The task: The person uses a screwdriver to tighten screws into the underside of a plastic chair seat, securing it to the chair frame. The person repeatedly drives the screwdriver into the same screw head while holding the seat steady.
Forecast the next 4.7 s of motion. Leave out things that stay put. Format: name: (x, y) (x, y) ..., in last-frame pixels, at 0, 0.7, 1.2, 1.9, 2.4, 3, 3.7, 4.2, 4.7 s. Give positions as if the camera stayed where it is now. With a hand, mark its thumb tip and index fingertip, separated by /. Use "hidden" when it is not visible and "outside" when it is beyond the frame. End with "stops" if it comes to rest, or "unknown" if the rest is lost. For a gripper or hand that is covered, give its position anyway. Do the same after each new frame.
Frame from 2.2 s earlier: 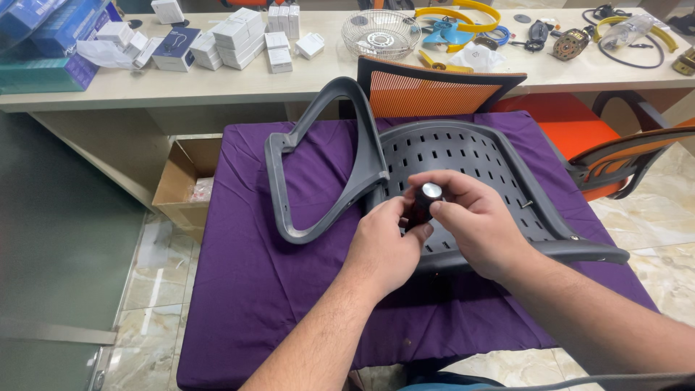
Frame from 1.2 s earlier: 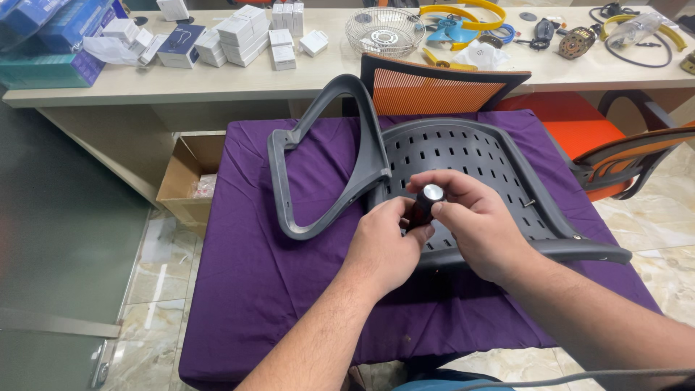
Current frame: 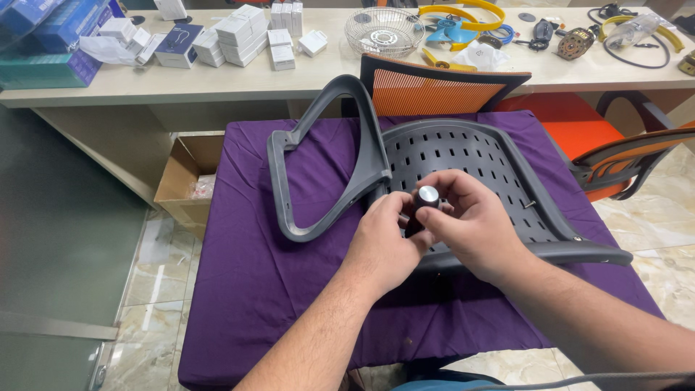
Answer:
right hand: (424, 212)/(419, 189) (426, 206)/(419, 188) (430, 211)/(419, 183) (433, 218)/(416, 184) (426, 216)/(418, 191) (420, 227)/(413, 200) (435, 203)/(434, 186) (436, 204)/(435, 192) (434, 217)/(419, 194)

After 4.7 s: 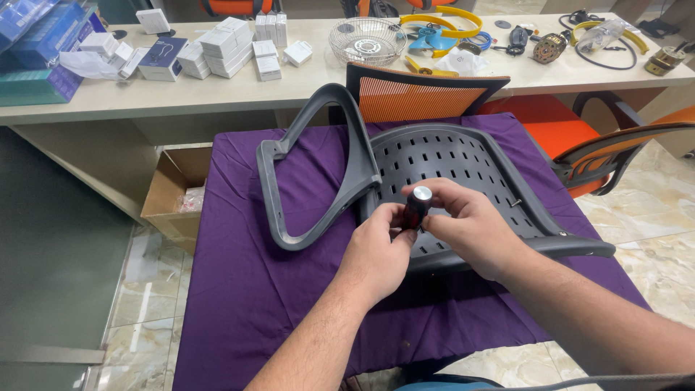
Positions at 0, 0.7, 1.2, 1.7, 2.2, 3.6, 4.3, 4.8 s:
right hand: (424, 220)/(408, 197) (418, 218)/(402, 193) (413, 214)/(412, 193) (420, 209)/(413, 188) (426, 209)/(413, 180) (417, 222)/(403, 200) (421, 216)/(410, 193) (416, 216)/(417, 197)

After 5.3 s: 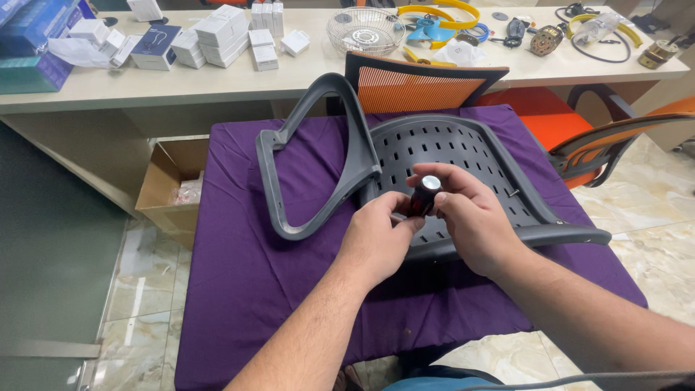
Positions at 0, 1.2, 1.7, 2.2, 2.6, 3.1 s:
black and red screwdriver with silver cap: (422, 198) (421, 202) (419, 207) (418, 205) (420, 204) (418, 211)
left hand: (422, 221)/(414, 209) (427, 222)/(418, 206) (423, 231)/(411, 216) (422, 228)/(414, 210) (420, 225)/(415, 211) (419, 236)/(407, 218)
right hand: (441, 204)/(422, 175) (435, 205)/(419, 183) (421, 211)/(421, 186) (428, 216)/(418, 182) (435, 214)/(419, 185) (414, 216)/(412, 192)

